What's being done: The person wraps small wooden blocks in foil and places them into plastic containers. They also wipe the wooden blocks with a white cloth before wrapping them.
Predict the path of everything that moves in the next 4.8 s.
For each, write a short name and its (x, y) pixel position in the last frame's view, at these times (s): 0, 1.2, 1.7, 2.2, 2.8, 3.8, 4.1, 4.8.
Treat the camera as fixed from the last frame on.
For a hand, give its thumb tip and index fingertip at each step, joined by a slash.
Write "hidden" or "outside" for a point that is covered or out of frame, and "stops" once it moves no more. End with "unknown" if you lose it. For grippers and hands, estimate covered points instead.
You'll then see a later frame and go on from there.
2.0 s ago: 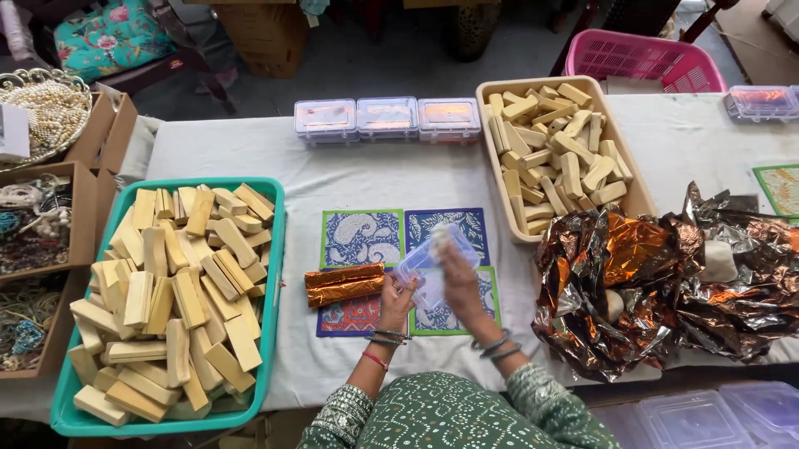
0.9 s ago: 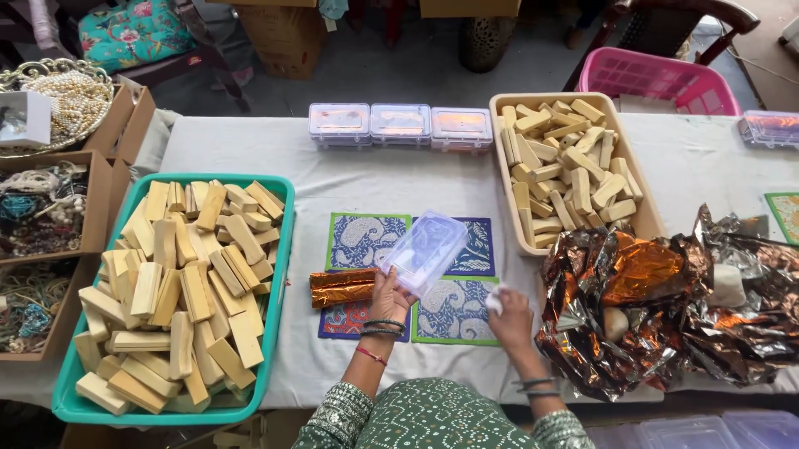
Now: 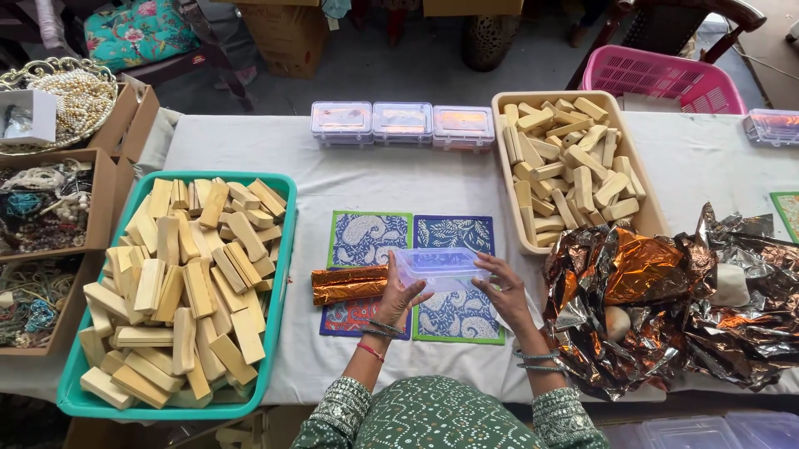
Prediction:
clear plastic hinged box: (439, 268) (455, 273) (431, 287) (440, 270) (444, 254) (457, 240) (450, 235) (433, 249)
white wiping cloth: (502, 319) (502, 319) (518, 292) (447, 224) (430, 240) (456, 264) (426, 301) (437, 304)
left hand: (423, 283)/(390, 251) (414, 268)/(429, 267) (392, 265)/(406, 267) (421, 261)/(429, 258) (415, 245)/(421, 249) (434, 250)/(435, 246) (423, 250)/(426, 246) (373, 250)/(389, 247)
right hand: (473, 281)/(475, 262) (500, 244)/(493, 236) (513, 300)/(513, 292) (448, 242)/(446, 228) (438, 255)/(434, 243) (456, 281)/(454, 257) (425, 303)/(418, 292) (450, 318)/(444, 298)

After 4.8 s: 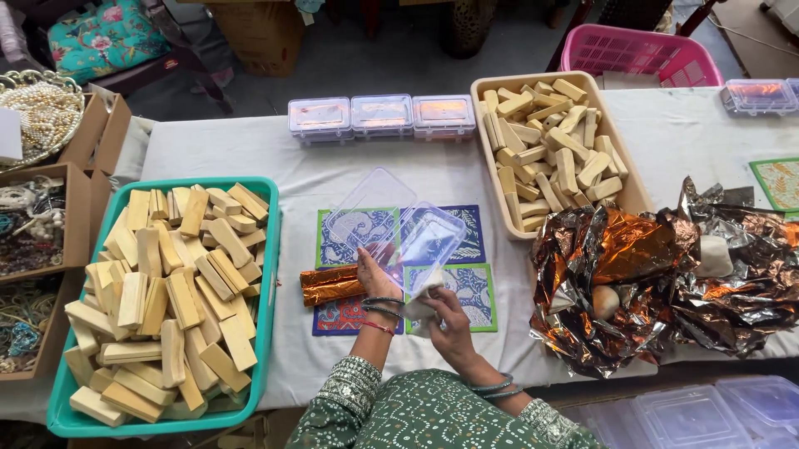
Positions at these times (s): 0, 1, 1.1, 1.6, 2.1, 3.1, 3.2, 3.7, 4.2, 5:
clear plastic hinged box: (418, 243) (459, 271) (452, 271) (426, 248) (416, 240) (420, 246) (424, 244) (424, 233) (426, 238) (439, 275)
white wiping cloth: (424, 299) (438, 268) (432, 271) (494, 250) (485, 266) (473, 253) (442, 244) (441, 246) (437, 276) (432, 228)
left hand: (358, 249)/(374, 245) (411, 248)/(423, 233) (404, 248)/(417, 234) (376, 248)/(394, 248) (369, 248)/(380, 247) (380, 249)/(390, 243) (385, 250)/(398, 242) (390, 248)/(404, 239) (388, 244)/(403, 242) (428, 267)/(432, 260)
right hand: (439, 312)/(432, 292) (450, 259)/(432, 252) (446, 271)/(432, 265) (515, 259)/(504, 253) (504, 272)/(491, 263) (484, 258)/(483, 245) (442, 258)/(450, 235) (438, 262)/(448, 244) (446, 272)/(442, 274) (429, 244)/(432, 225)

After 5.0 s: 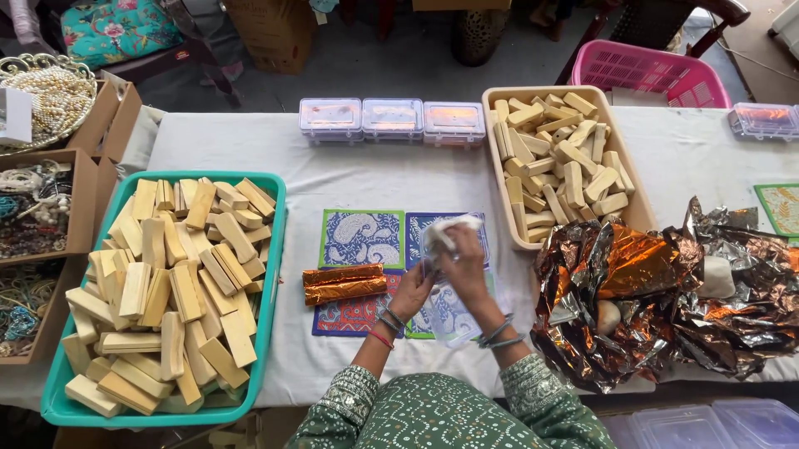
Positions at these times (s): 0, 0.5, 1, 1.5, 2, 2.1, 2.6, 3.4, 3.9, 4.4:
clear plastic hinged box: (446, 281) (446, 274) (443, 268) (442, 257) (442, 268) (438, 267) (445, 270) (447, 252) (438, 248) (438, 248)
white wiping cloth: (446, 233) (468, 246) (448, 238) (453, 239) (465, 254) (435, 266) (500, 271) (495, 318) stops
left hand: (436, 272)/(441, 266) (419, 264)/(428, 263) (430, 267)/(433, 259) (422, 263)/(420, 256) (424, 262)/(424, 235) (422, 266)/(424, 231) (409, 262)/(402, 237) (414, 274)/(398, 255) (431, 317)/(427, 283) (429, 318)/(425, 285)
right hand: (440, 249)/(444, 231) (458, 259)/(460, 249) (438, 256)/(438, 239) (444, 268)/(439, 256) (464, 264)/(461, 256) (433, 284)/(433, 273) (489, 266)/(486, 257) (476, 261)/(479, 262) (469, 256)/(473, 253) (462, 256)/(468, 256)

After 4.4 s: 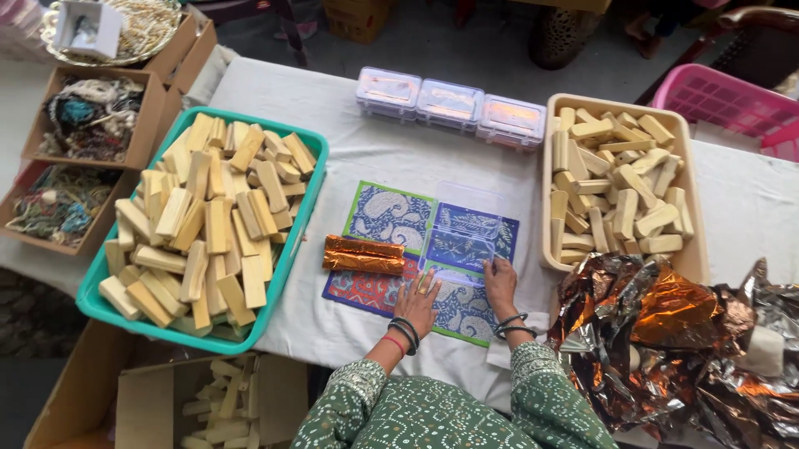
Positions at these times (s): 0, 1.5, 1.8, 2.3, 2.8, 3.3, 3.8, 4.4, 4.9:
copper foil-wrapped bar: (365, 247) (346, 240) (343, 238) (346, 232) (346, 234) (347, 234) (343, 231) (348, 232) (352, 235)
left hand: (436, 312)/(439, 280) (416, 307)/(429, 285) (419, 310)/(422, 299) (417, 311)/(423, 300) (414, 308)/(428, 282) (415, 311)/(427, 293) (416, 313)/(423, 299) stops
right hand: (483, 259)/(490, 261) (367, 250)/(373, 244) (364, 245)/(369, 239) (368, 244)/(373, 239) (368, 251)/(374, 244) (372, 242)/(373, 238) (358, 250)/(368, 234) (367, 240)/(374, 235) (367, 248)/(375, 242)

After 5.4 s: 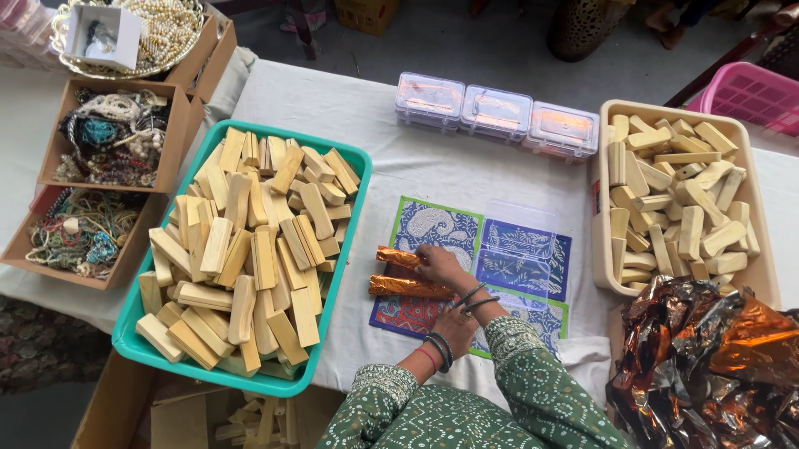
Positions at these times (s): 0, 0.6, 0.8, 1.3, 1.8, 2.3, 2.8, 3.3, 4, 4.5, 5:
copper foil-wrapped bar: (411, 259) (509, 265) (509, 265) (512, 266) (508, 268) (503, 268) (508, 268) (508, 270) (506, 266) stops
left hand: (471, 334)/(478, 322) (465, 333)/(479, 319) (466, 332)/(478, 317) (471, 328)/(478, 313) (478, 292)/(480, 260) (473, 279)/(479, 254) (486, 284)/(487, 258) (484, 286)/(484, 262) (483, 285)/(477, 268) (445, 272)/(447, 265) (369, 291)/(370, 286)
right hand: (415, 269)/(418, 257) (513, 276)/(518, 265) (511, 274)/(513, 262) (512, 270)/(511, 259) (509, 272)/(506, 260) (506, 272)/(506, 261) (538, 284)/(540, 267) (534, 286)/(538, 268) (523, 277)/(525, 264) (512, 276)/(514, 272) (416, 285)/(417, 277)

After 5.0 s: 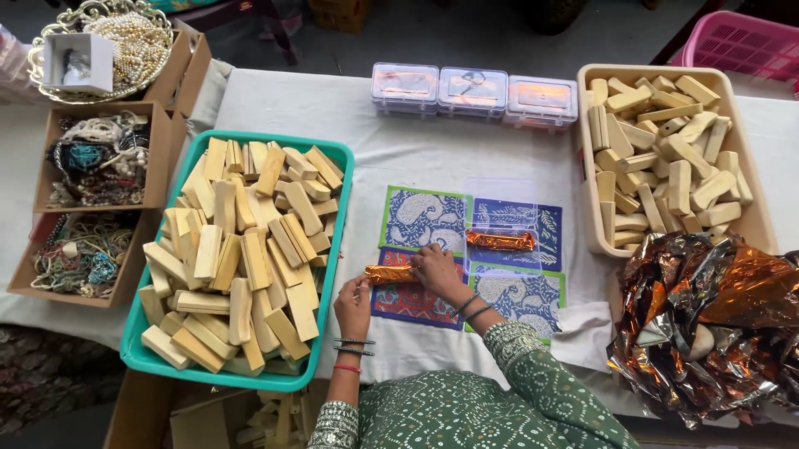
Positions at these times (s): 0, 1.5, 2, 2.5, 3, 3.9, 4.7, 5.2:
copper foil-wrapped bar: (402, 274) (443, 288) (504, 271) (515, 254) (517, 256) (513, 253) (505, 256) (499, 253)
left hand: (365, 281)/(366, 276) (424, 278)/(422, 272) (469, 267)/(462, 260) (480, 270)/(477, 243) (494, 269)/(496, 253) (485, 260)/(491, 255) (485, 253)/(486, 255) (469, 255)/(472, 245)
right hand: (411, 271)/(412, 263) (461, 303)/(457, 294) (522, 279)/(525, 273) (525, 256)/(529, 254) (519, 259)/(525, 255) (546, 260)/(544, 252) (526, 281)/(521, 260) (521, 275)/(522, 255)

